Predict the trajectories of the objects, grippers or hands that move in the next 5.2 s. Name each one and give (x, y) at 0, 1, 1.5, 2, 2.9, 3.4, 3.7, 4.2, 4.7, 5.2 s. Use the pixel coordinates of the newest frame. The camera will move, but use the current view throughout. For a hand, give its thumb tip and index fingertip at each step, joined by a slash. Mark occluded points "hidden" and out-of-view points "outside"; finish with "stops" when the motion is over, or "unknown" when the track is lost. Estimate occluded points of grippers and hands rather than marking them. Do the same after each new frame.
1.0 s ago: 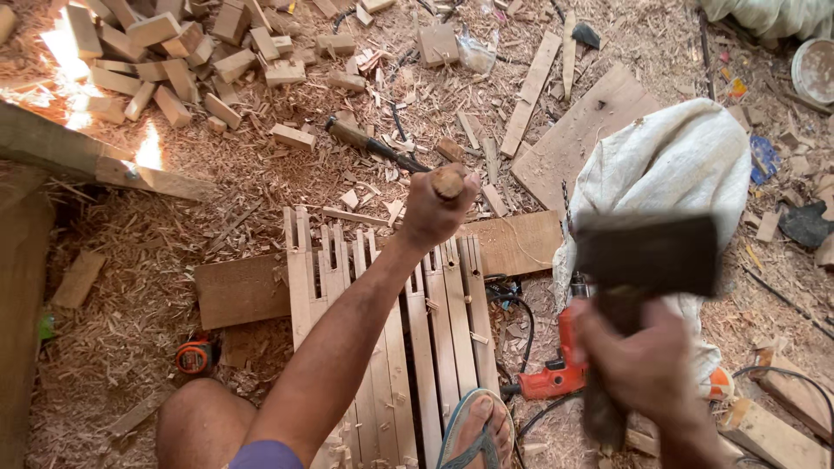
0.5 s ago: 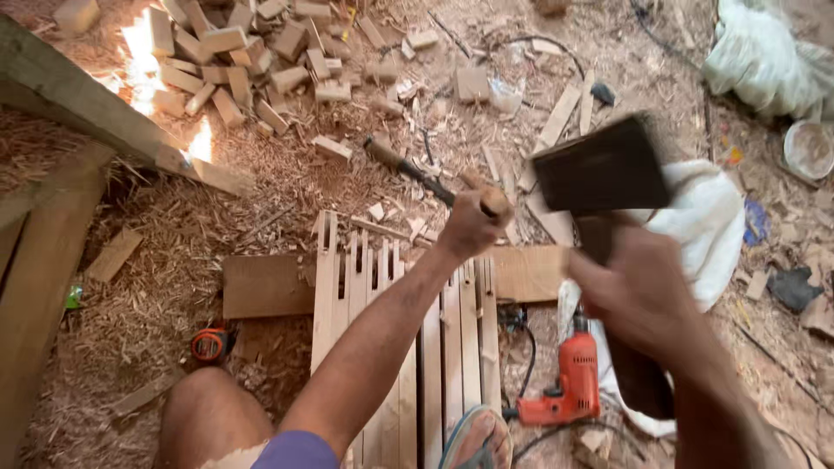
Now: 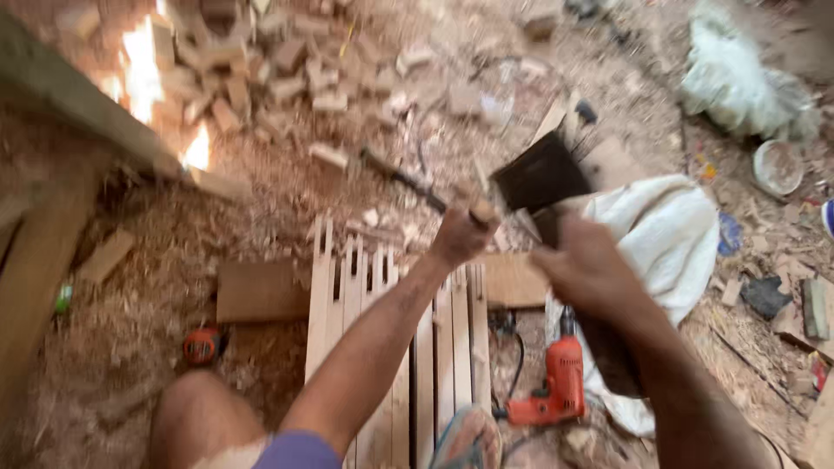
hatchet with dark wooden handle: (560, 229) (504, 233) (516, 186) (523, 327) (476, 373) (681, 298) (534, 281) (496, 244) (496, 247) (578, 159)
chisel with wooden handle: (477, 221) (463, 235) (453, 210) (438, 209) (431, 236) (461, 241) (466, 240) (458, 227) (451, 216) (444, 205)
left hand: (497, 208)/(491, 208) (485, 232)/(485, 232) (476, 212)/(475, 219) (462, 199)/(459, 210) (460, 215)/(454, 235) (490, 223)/(483, 236) (494, 228)/(493, 229) (487, 213)/(484, 210) (482, 238)/(481, 240) (466, 195)/(467, 210)
right hand: (540, 255)/(554, 249) (494, 248)/(501, 221) (488, 202)/(494, 199) (505, 336)/(508, 337) (464, 385)/(470, 389) (612, 282)/(595, 306) (519, 298)/(531, 299) (491, 259)/(506, 233) (491, 264)/(505, 241) (543, 155)/(547, 163)

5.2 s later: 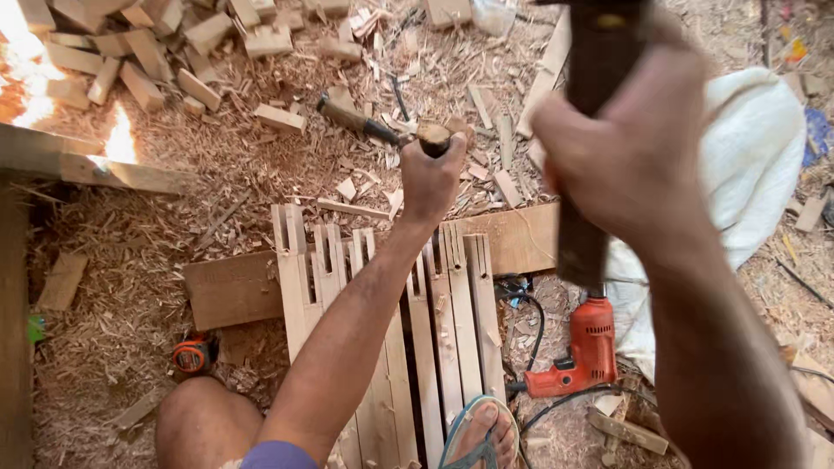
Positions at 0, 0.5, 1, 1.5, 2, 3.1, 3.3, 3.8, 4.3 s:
hatchet with dark wooden handle: (597, 91) (581, 122) (530, 212) (533, 353) (531, 356) (585, 375) (511, 338) (571, 365) (544, 392)
chisel with wooden handle: (434, 154) (433, 164) (425, 178) (408, 220) (391, 262) (454, 276) (433, 191) (450, 246) (421, 198)
left hand: (460, 137)/(464, 156) (454, 133)/(449, 153) (439, 153)/(437, 158) (446, 207)/(435, 240) (423, 230)/(422, 250) (500, 291)/(484, 282) (454, 156)/(456, 181) (475, 229)/(458, 249) (448, 196)/(440, 221)
right hand: (540, 92)/(549, 102) (525, 134)/(533, 125) (515, 234)/(514, 225) (510, 362)/(513, 360) (508, 369)/(517, 371) (517, 368)/(529, 381) (486, 353)/(510, 325) (546, 368)/(545, 371) (524, 408)/(523, 390)

